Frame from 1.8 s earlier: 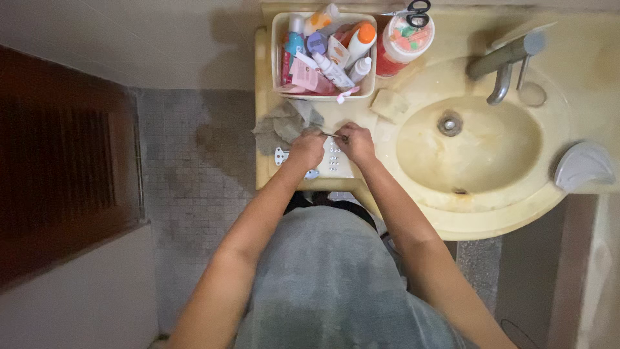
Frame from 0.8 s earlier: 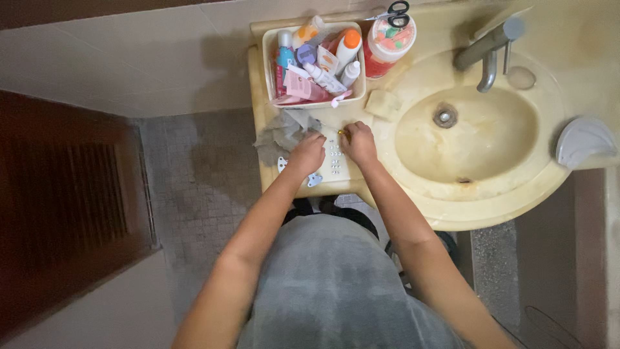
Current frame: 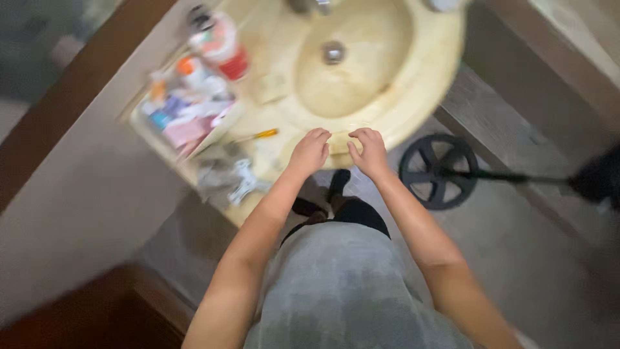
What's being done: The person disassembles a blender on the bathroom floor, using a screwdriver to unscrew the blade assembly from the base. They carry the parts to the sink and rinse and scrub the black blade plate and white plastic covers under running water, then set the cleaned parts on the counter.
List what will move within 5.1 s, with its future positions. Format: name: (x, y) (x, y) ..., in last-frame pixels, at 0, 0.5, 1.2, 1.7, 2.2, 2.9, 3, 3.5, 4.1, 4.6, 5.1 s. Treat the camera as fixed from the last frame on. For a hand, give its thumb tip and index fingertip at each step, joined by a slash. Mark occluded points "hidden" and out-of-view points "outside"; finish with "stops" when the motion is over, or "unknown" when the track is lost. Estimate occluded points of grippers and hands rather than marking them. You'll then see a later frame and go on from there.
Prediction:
black round perforated plate: hidden (567, 188) (512, 171) (500, 175) (498, 180) (488, 184) (480, 189) (451, 189) (438, 153) (385, 109) (351, 106)
left hand: (326, 146)/(329, 135) (416, 159)/(425, 153) (494, 150)/(476, 136) (496, 167)/(474, 152) (500, 170)/(480, 150) (484, 179)/(461, 140) (472, 173)/(449, 146) (419, 159)/(411, 136) (376, 126)/(383, 127) (332, 111)/(341, 118) (319, 120)/(324, 121)
right hand: (349, 144)/(351, 136) (456, 184)/(464, 178) (524, 182)/(526, 185) (515, 174)/(495, 171) (503, 175)/(496, 175) (493, 189)/(501, 194) (492, 194)/(499, 195) (442, 198)/(447, 185) (441, 149)/(443, 130) (411, 97)/(403, 83) (362, 79)/(352, 75)

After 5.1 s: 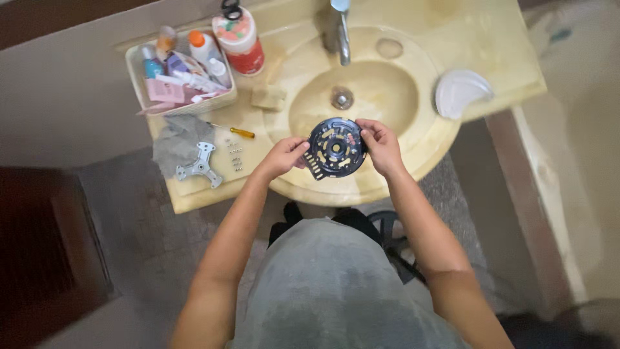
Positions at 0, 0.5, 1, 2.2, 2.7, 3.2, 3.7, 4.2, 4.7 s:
black round perforated plate: (336, 148) (314, 130) (292, 138) (316, 130) (336, 132) (335, 139) (336, 131) (337, 122) (328, 120)
pale yellow sponge: (268, 98) (268, 98) (268, 98) (374, 103) (356, 89) (337, 89) (337, 95) (337, 100) (334, 108)
left hand: (308, 144)/(313, 147) (294, 131)/(301, 130) (280, 144)/(284, 139) (299, 128)/(306, 122) (323, 121)/(329, 119) (319, 118)/(333, 129) (319, 119)/(330, 123) (317, 118)/(326, 121) (307, 120)/(311, 115)
right hand: (363, 131)/(357, 123) (340, 92)/(335, 87) (317, 95)/(310, 95) (381, 117)/(377, 111) (359, 124)/(361, 109) (340, 125)/(339, 114) (339, 121)/(340, 126) (344, 142)/(330, 133) (341, 151)/(327, 145)

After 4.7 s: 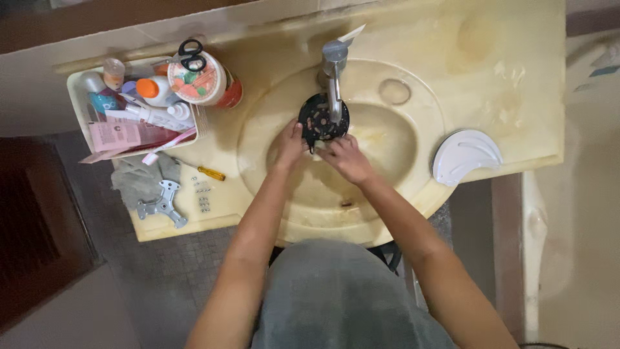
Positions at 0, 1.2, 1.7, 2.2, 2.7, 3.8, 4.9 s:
black round perforated plate: (324, 121) (322, 122) (324, 120) (326, 122) (326, 124) (329, 137) (336, 137)
pale yellow sponge: (321, 148) (329, 145) (347, 121) (323, 142) (317, 147) (332, 113) (319, 153)
left hand: (301, 119)/(306, 112) (298, 123)/(306, 115) (301, 119)/(308, 110) (305, 121)/(312, 120) (302, 125)/(305, 115) (314, 126)/(317, 123) (311, 135)/(319, 125)
right hand: (331, 161)/(318, 153) (331, 156)/(326, 147) (350, 133)/(350, 122) (331, 156)/(320, 147) (324, 162)/(318, 155) (336, 119)/(337, 114) (326, 168)/(319, 158)

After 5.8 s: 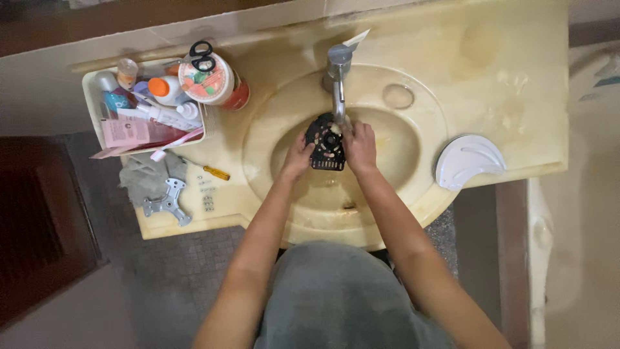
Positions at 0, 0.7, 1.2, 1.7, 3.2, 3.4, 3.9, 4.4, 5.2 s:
black round perforated plate: (328, 142) (328, 144) (351, 144) (324, 131) (321, 129) (323, 135) (324, 131) (325, 122) (329, 140)
pale yellow sponge: (336, 128) (328, 123) (323, 133) (316, 155) (322, 153) (321, 160) (315, 151) (320, 131) (341, 131)
left hand: (318, 139)/(317, 121) (319, 140)/(323, 126) (315, 134)/(338, 134) (302, 125)/(311, 119) (301, 122)/(306, 111) (304, 128)/(309, 118) (303, 127)/(307, 118) (306, 120)/(310, 109) (309, 137)/(313, 125)
right hand: (345, 139)/(340, 121) (338, 124)/(337, 117) (329, 136)/(328, 127) (329, 167)/(317, 159) (326, 168)/(322, 163) (329, 169)/(320, 162) (320, 157)/(320, 154) (328, 143)/(325, 136) (347, 145)/(342, 127)

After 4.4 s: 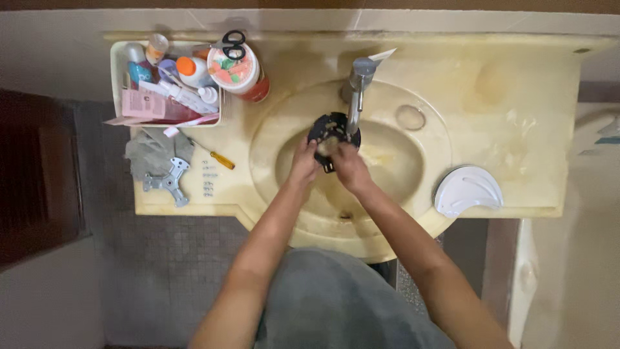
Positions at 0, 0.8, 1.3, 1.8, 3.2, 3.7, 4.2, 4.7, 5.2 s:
black round perforated plate: (333, 139) (334, 157) (344, 169) (345, 158) (326, 156) (333, 161) (334, 149) (331, 145) (337, 151)
pale yellow sponge: (327, 146) (347, 150) (350, 147) (327, 174) (342, 164) (341, 142) (324, 159) (350, 149) (335, 154)
left hand: (315, 133)/(322, 124) (316, 150)/(321, 140) (330, 153)/(339, 146) (324, 143)/(334, 138) (306, 140)/(317, 141) (314, 146)/(327, 144) (311, 139)/(321, 136) (306, 134)/(320, 128) (314, 137)/(328, 133)
right hand: (333, 159)/(331, 152) (351, 164)/(349, 147) (355, 155)/(353, 144) (332, 189)/(325, 179) (347, 166)/(347, 167) (341, 150)/(339, 142) (325, 172)/(323, 164) (357, 164)/(352, 147) (338, 165)/(338, 158)

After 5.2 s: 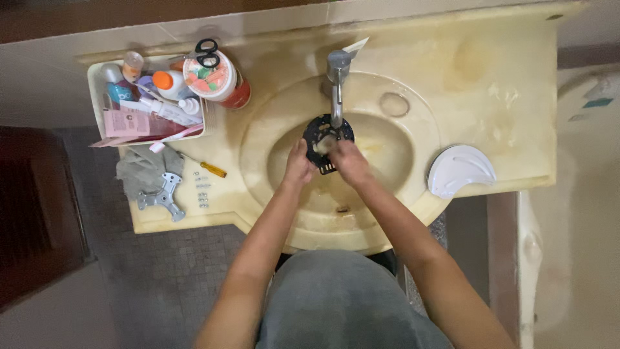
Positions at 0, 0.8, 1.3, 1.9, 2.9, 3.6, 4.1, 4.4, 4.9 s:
pale yellow sponge: (326, 144) (343, 137) (364, 129) (314, 143) (325, 149) (316, 162) (323, 145) (333, 135) (325, 148)
left hand: (303, 131)/(317, 124) (313, 134)/(321, 129) (314, 136)/(321, 133) (316, 147)/(319, 134) (326, 151)/(330, 140) (309, 132)/(320, 131) (317, 141)/(324, 133) (311, 139)/(322, 131) (311, 138)/(323, 134)
right hand: (331, 156)/(330, 149) (341, 147)/(344, 140) (362, 131)/(363, 126) (318, 154)/(310, 139) (334, 167)/(320, 150) (321, 179)/(310, 164) (326, 159)/(318, 146) (334, 139)/(333, 130) (331, 155)/(323, 147)

